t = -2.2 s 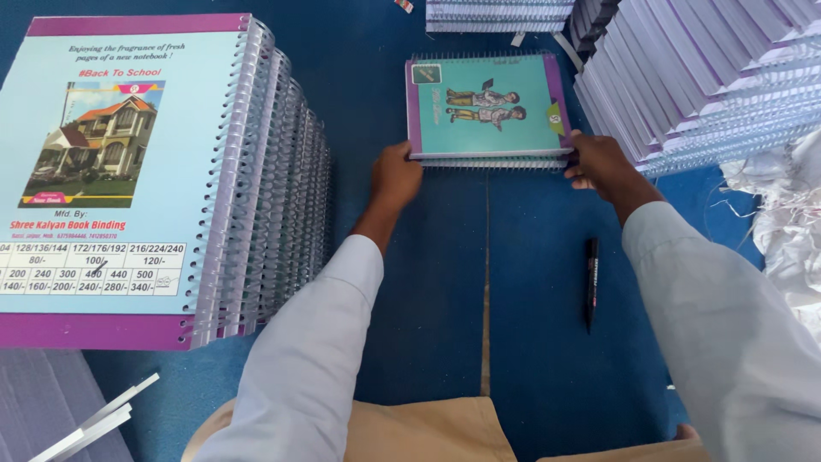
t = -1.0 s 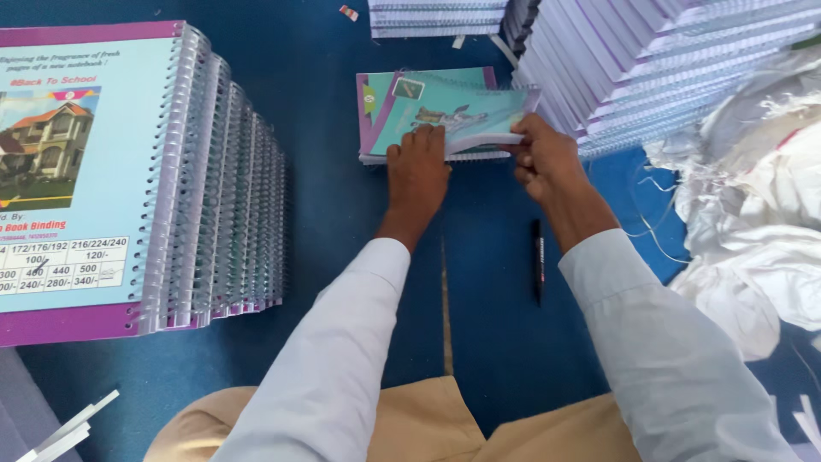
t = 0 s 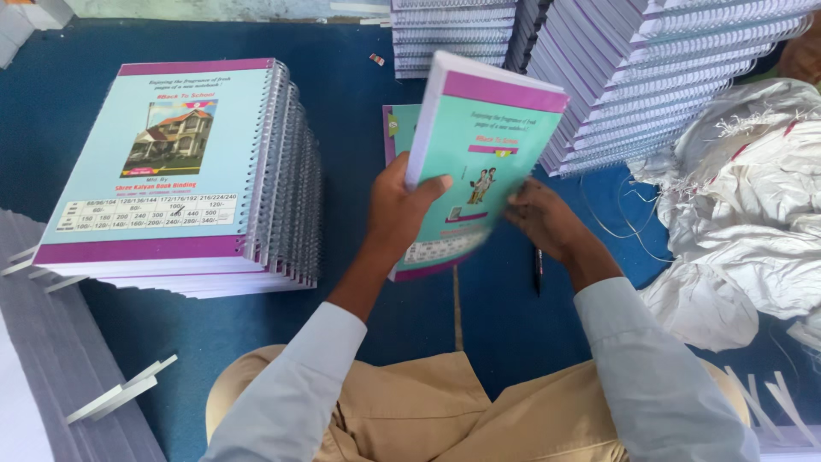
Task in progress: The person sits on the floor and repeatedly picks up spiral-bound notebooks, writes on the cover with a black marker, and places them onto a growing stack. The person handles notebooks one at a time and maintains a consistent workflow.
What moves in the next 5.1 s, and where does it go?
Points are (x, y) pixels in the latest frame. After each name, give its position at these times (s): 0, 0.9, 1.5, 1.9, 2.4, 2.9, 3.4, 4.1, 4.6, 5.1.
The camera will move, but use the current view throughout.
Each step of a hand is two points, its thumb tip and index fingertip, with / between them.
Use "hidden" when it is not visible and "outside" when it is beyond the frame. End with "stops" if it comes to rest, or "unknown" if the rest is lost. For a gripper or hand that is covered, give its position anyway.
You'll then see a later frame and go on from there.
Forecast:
green spiral notebook: (475, 167) (441, 244) (434, 250) stops
black marker: (538, 269) (538, 269) (538, 269) (536, 257) (531, 237) (505, 278) (493, 290) (489, 290) (495, 289) (535, 232)
left hand: (447, 178)/(443, 160) (415, 236)/(402, 225) (410, 241)/(394, 235) (415, 251)/(392, 239) (415, 252)/(385, 238) (414, 254)/(382, 238) (409, 249)/(380, 241) (410, 249)/(380, 239) (410, 249)/(381, 240) (401, 243)/(385, 238)
right hand: (513, 197)/(498, 179) (474, 239)/(481, 222) (466, 239)/(490, 218) (522, 241)/(547, 242) (521, 247)/(534, 262) (484, 269)/(472, 265) (464, 288)/(459, 283) (461, 290)/(459, 285) (467, 286)/(463, 281) (515, 227)/(527, 255)

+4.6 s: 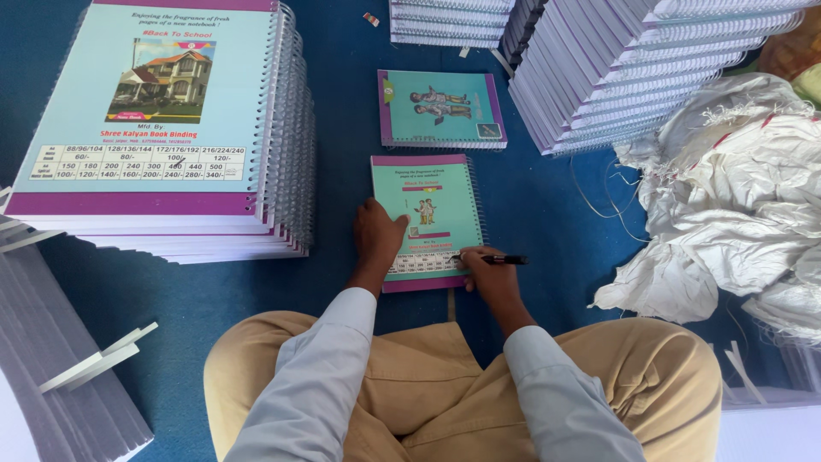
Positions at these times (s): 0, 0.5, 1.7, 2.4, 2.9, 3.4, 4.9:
green spiral notebook: (428, 222) (431, 221) (438, 218) (453, 204) (489, 168) (466, 198) (506, 96)
black marker: (493, 259) (536, 205) (526, 245) stops
left hand: (407, 218)/(377, 208) (399, 212)/(381, 207) (403, 202)/(395, 197) (408, 187)/(403, 182) (469, 156)/(466, 135) (502, 187)/(517, 162) (374, 79)/(387, 71)
right hand: (465, 256)/(460, 251) (515, 200)/(525, 227) (487, 220)/(498, 217) (487, 213)/(494, 193) (512, 196)/(535, 179) (529, 193)/(565, 137) (568, 118)/(559, 104)

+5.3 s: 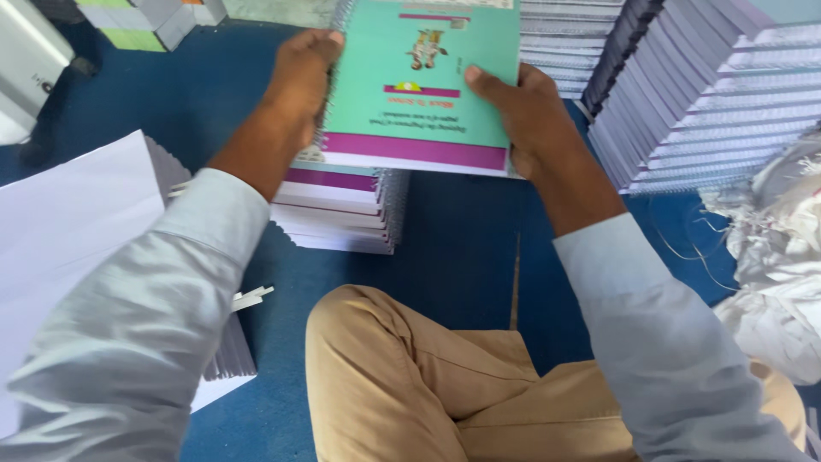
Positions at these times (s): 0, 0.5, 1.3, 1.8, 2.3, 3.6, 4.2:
green spiral notebook: (423, 74) (315, 112) (316, 110) (321, 110) (317, 102) stops
left hand: (336, 37)/(350, 43) (247, 81)/(255, 88) (256, 89)/(258, 96) (260, 90)/(258, 94) (261, 75)/(255, 63) (480, 200)/(480, 191) (482, 191)/(479, 183)
right hand: (473, 74)/(477, 73) (349, 128)/(364, 132) (359, 124)/(391, 102) (365, 122)/(392, 99) (390, 114)/(402, 113) (526, 222)/(540, 213) (525, 183)/(527, 160)

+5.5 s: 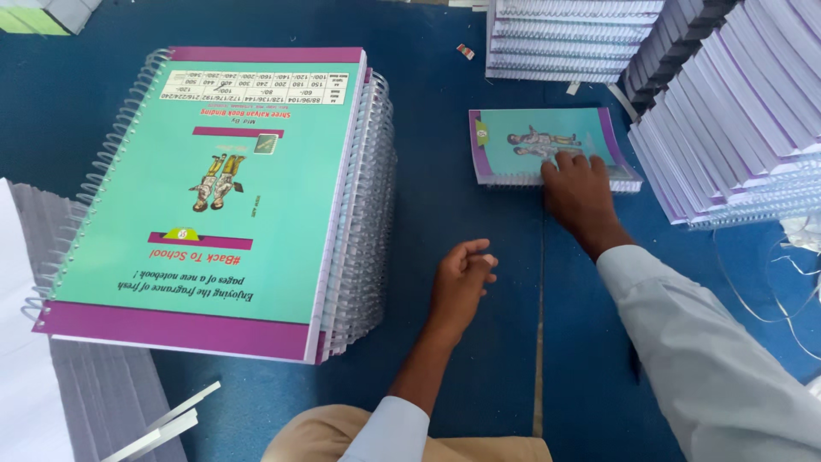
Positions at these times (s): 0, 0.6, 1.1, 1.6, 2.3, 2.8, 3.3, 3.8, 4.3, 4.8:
green spiral notebook: (552, 148) (580, 187) (557, 279) (542, 294) (518, 298) stops
black marker: (635, 362) (635, 362) (635, 362) (635, 362) (637, 333) (643, 290) (597, 338) (584, 335) (586, 330) (586, 326)
left hand: (491, 259)/(489, 241) (497, 268)/(486, 253) (500, 291)/(497, 261) (505, 295)/(490, 263) (485, 286)/(473, 278) (486, 304)/(468, 288) (485, 308)/(460, 288) stops
right hand: (553, 178)/(551, 169) (593, 169)/(619, 162) (624, 251)/(614, 248) (594, 282)/(594, 258) (628, 330)/(656, 348) (626, 314)/(627, 320) (586, 346)/(565, 334) (567, 351)/(555, 341) (571, 348)/(557, 339) (573, 346)/(559, 338)

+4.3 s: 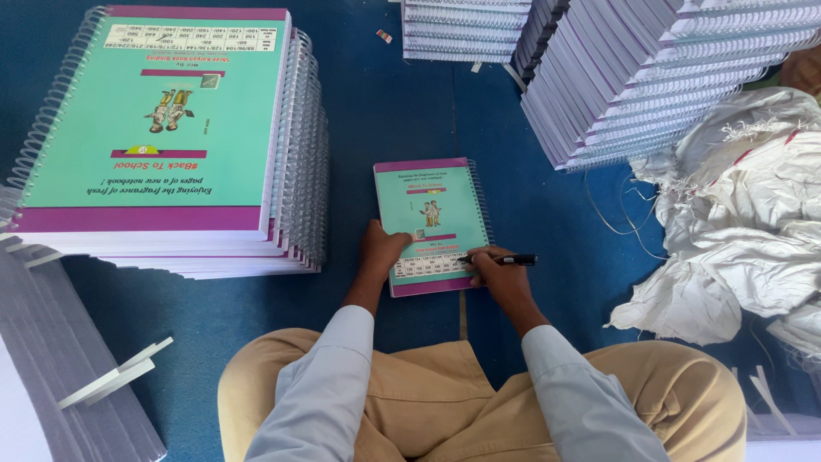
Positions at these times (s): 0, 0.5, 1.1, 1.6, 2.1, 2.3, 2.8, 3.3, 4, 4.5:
green spiral notebook: (434, 226) (434, 226) (435, 225) (434, 224) (441, 214) (446, 214) (477, 183) (337, 70) (188, 89) (194, 89)
black marker: (498, 259) (499, 259) (546, 236) (528, 248) stops
left hand: (412, 237)/(392, 227) (413, 238)/(391, 228) (412, 237)/(390, 225) (411, 233)/(396, 226) (419, 226)/(402, 196) (428, 222)/(411, 189) (456, 198)/(441, 153) (259, 86)/(259, 28) (91, 106)/(78, 95) (106, 116)/(62, 100)
right hand: (478, 256)/(469, 253) (479, 255)/(470, 253) (526, 243)/(536, 264) (528, 238)/(545, 243) (486, 231)/(494, 230) (492, 225)/(488, 235) (538, 203)/(519, 206) (453, 100)/(441, 88) (255, 100)/(278, 105) (253, 103)/(281, 124)

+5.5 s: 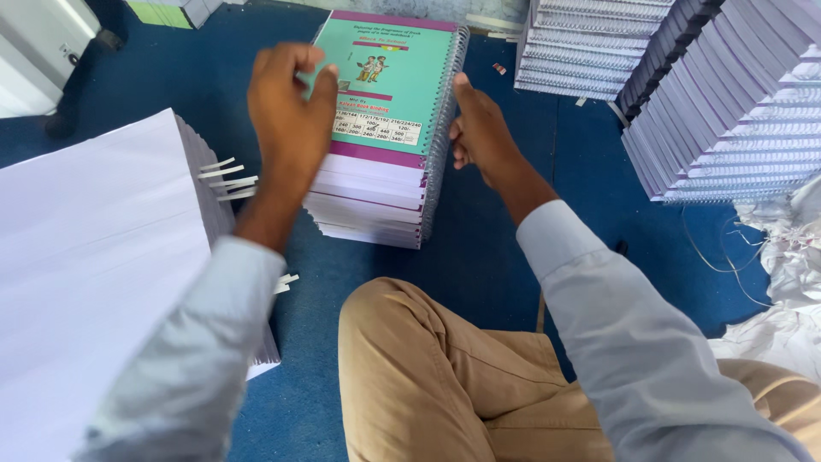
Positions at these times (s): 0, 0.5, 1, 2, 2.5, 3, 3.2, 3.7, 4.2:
left hand: (329, 71)/(319, 68) (399, 202)/(401, 195) (328, 229)/(358, 250) (324, 211)/(365, 214) (305, 186)/(347, 195) (310, 182)/(346, 196) (332, 203)/(353, 216) (423, 194)/(428, 205) (589, 183)/(582, 196)
right hand: (461, 75)/(445, 109) (480, 156)/(467, 175) (454, 186)/(438, 205) (424, 184)/(416, 199) (401, 165)/(395, 178) (410, 153)/(401, 165) (429, 154)/(427, 173) (514, 160)/(507, 182) (657, 165)/(634, 188)

